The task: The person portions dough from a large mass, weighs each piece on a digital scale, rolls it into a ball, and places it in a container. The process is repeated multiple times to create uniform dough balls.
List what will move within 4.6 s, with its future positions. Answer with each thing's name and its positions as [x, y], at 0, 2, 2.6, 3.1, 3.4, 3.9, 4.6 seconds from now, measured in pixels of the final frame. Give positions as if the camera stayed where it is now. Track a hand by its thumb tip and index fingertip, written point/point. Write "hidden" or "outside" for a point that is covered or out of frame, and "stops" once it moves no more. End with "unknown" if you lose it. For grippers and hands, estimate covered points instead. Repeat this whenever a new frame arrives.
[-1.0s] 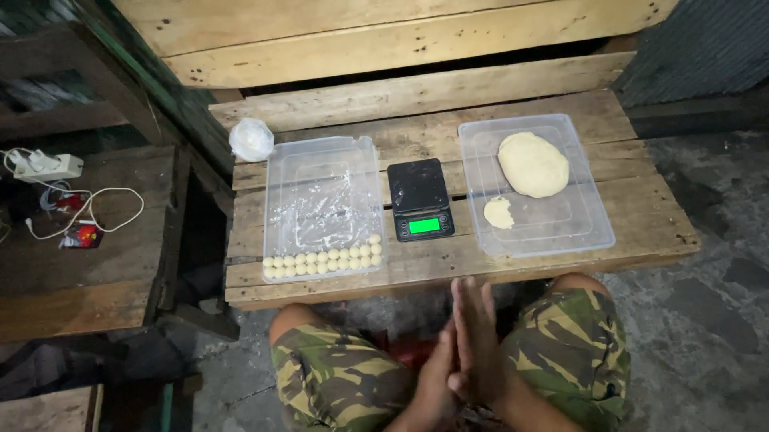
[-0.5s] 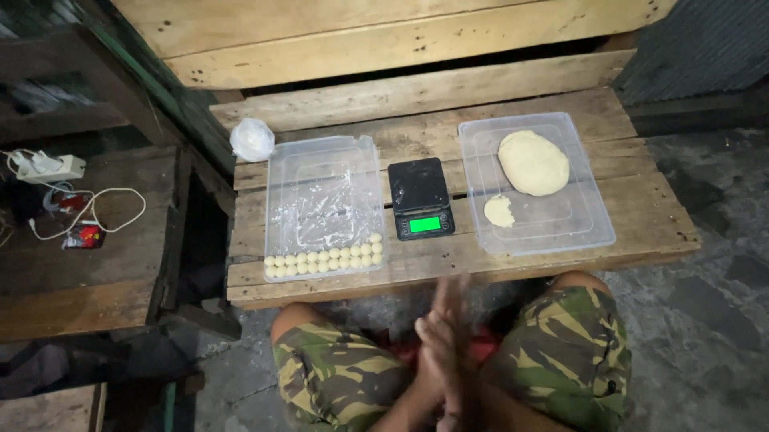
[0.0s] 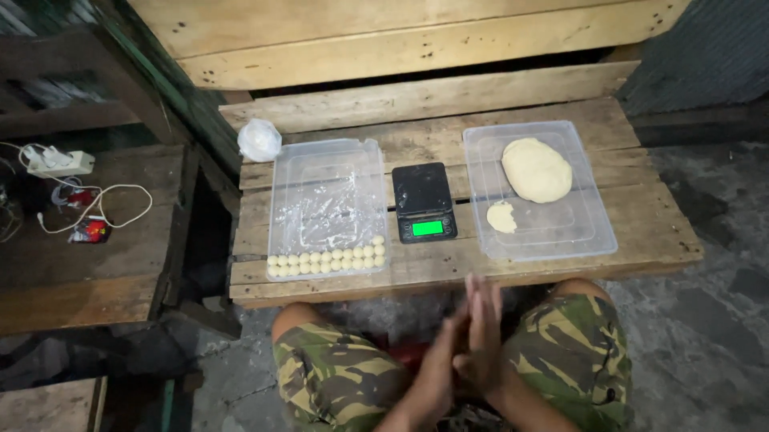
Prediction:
small dough ball: hidden hidden [387, 299] [354, 231] [363, 239] stops
left hand: [448, 318]/[470, 300] [450, 318]/[461, 295] [386, 289]/[386, 281] [365, 230]/[361, 237] [369, 237]/[369, 238] [380, 251]/[371, 227] [417, 267]/[431, 250]
right hand: [460, 344]/[476, 310] [453, 343]/[463, 294] [469, 326]/[470, 273] [469, 303]/[471, 272] [472, 302]/[473, 272] [473, 299]/[473, 272] [504, 274]/[517, 257]

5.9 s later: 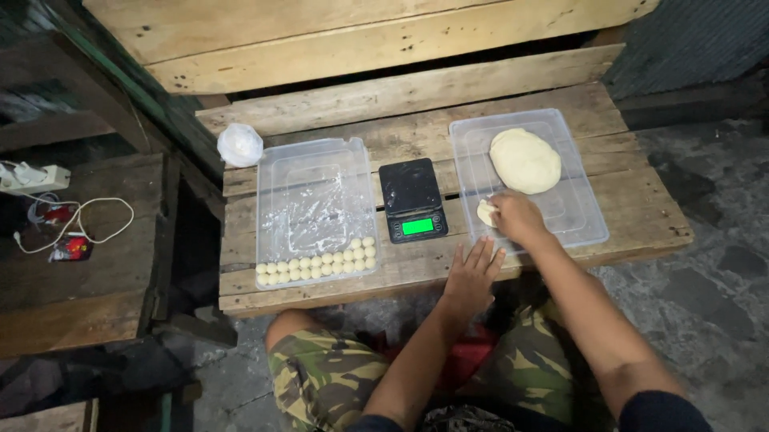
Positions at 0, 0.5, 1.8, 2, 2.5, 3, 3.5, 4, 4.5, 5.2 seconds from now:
small dough portion: hidden hidden [531, 208] [521, 224] [449, 261] [408, 194] stops
left hand: [491, 299]/[504, 251] [492, 300]/[503, 251] [514, 257]/[496, 212] [502, 251]/[488, 218] [449, 259]/[449, 268] [406, 196]/[403, 194] [415, 220]/[419, 208] [408, 321]/[405, 325] [433, 317]/[438, 313] [516, 257]/[511, 220]
right hand: [493, 214]/[491, 205] [487, 215]/[479, 209] [533, 214]/[530, 207] [517, 229]/[521, 224] [459, 268]/[460, 257] [476, 264]/[477, 249] [473, 263]/[475, 254] [458, 269]/[465, 271] [521, 228]/[524, 222] [515, 223]/[520, 224]

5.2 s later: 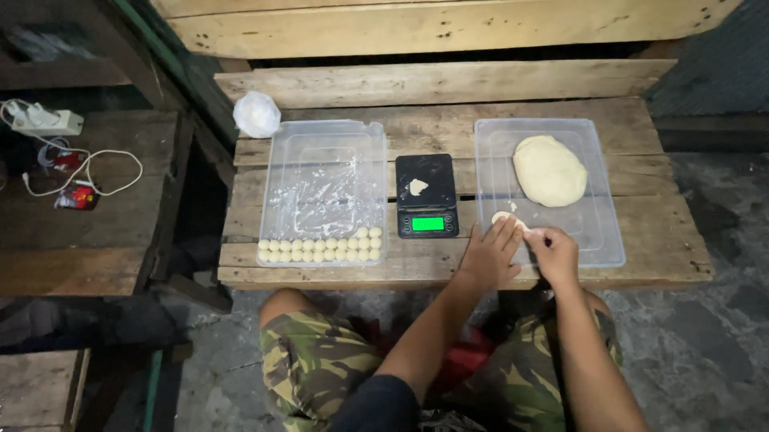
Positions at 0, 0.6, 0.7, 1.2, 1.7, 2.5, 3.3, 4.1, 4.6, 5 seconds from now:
tiny dough scrap: hidden [526, 223] [513, 220] [456, 187] [417, 183] hidden hidden hidden hidden hidden
left hand: [520, 267]/[521, 229] [488, 321]/[497, 296] [456, 345]/[466, 329] [423, 325]/[423, 314] [420, 324]/[416, 322] [423, 329]/[420, 323] [434, 332]/[430, 328] [411, 190]/[413, 174] [427, 192]/[427, 180] [429, 188]/[428, 184]
right hand: [525, 232]/[530, 234] [536, 225]/[533, 222] [522, 221]/[519, 218] [455, 188]/[457, 187] [417, 180]/[419, 180] [494, 207]/[504, 210] [550, 261]/[566, 262] [571, 254]/[570, 251] stops

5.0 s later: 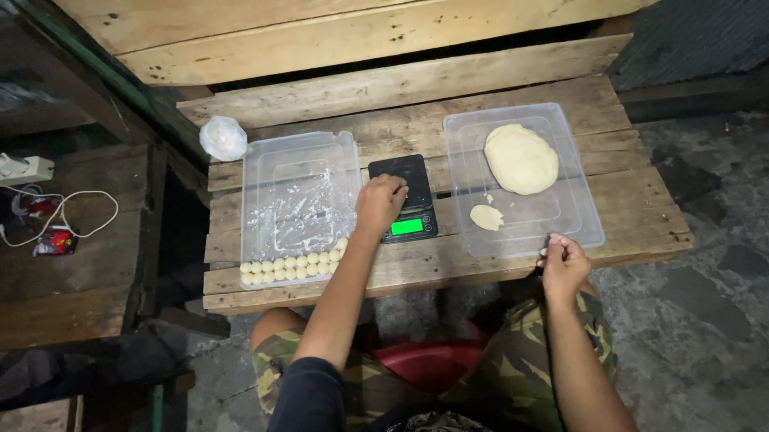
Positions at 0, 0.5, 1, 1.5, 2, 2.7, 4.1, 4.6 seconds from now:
left hand: [405, 191]/[404, 187] [418, 264]/[421, 262] [423, 319]/[425, 319] [469, 297]/[472, 287] [500, 266]/[497, 227] [466, 363]/[470, 324] [438, 354]/[439, 339] [440, 353]/[437, 337]
right hand: [556, 240]/[553, 235] [561, 237]/[554, 237] [557, 239]/[553, 241] [497, 231]/[502, 216] [502, 229]/[504, 226] [409, 199]/[411, 208] [433, 195]/[429, 185] [408, 201]/[406, 193]

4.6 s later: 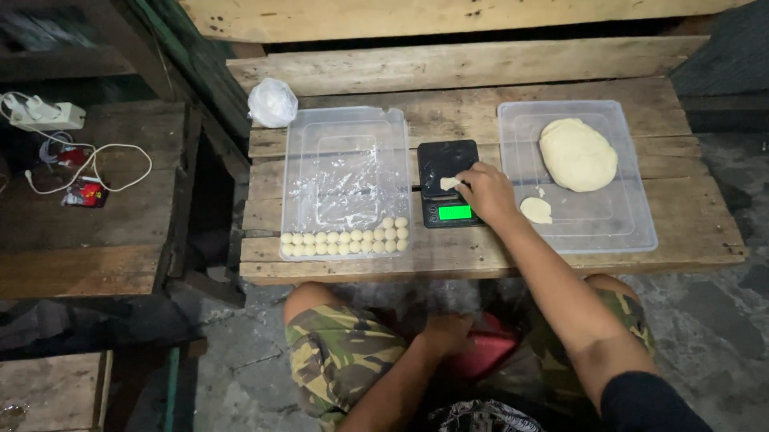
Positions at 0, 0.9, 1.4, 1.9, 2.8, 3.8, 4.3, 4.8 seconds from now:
small dough portion: [449, 182] [459, 206] hidden hidden hidden hidden hidden hidden
left hand: [476, 343]/[471, 327] [463, 286]/[478, 291] [452, 291]/[468, 267] [504, 353]/[523, 303] [489, 325]/[511, 294] [517, 311]/[513, 331] [487, 333]/[504, 292] [490, 340]/[485, 296]
right hand: [460, 186]/[458, 178] [459, 214]/[461, 205] [489, 365]/[481, 288] [541, 418]/[545, 303] [505, 343]/[525, 297] [472, 342]/[473, 318] [512, 377]/[526, 291] [495, 405]/[482, 335]

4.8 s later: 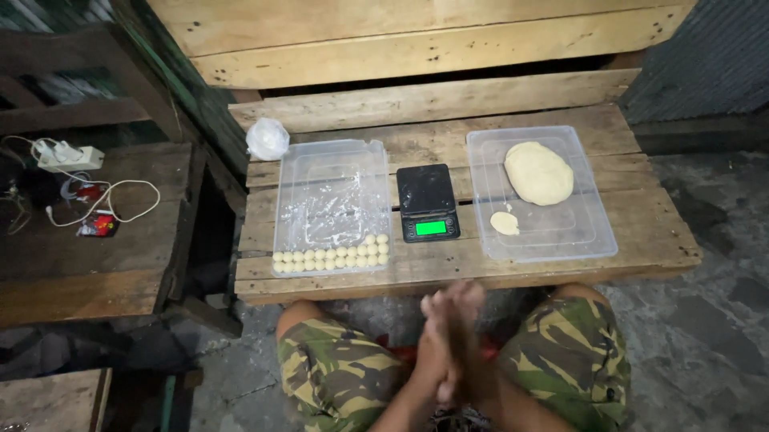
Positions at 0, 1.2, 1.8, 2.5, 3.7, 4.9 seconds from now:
left hand: [448, 329]/[449, 295] [438, 271]/[444, 259] [360, 238]/[355, 233] [381, 256]/[364, 230] [505, 298]/[502, 259] [519, 255]/[512, 228]
right hand: [448, 381]/[434, 316] [428, 298]/[432, 243] [466, 278]/[476, 251] [473, 276]/[481, 253] [506, 224]/[508, 219] [544, 232]/[543, 228]

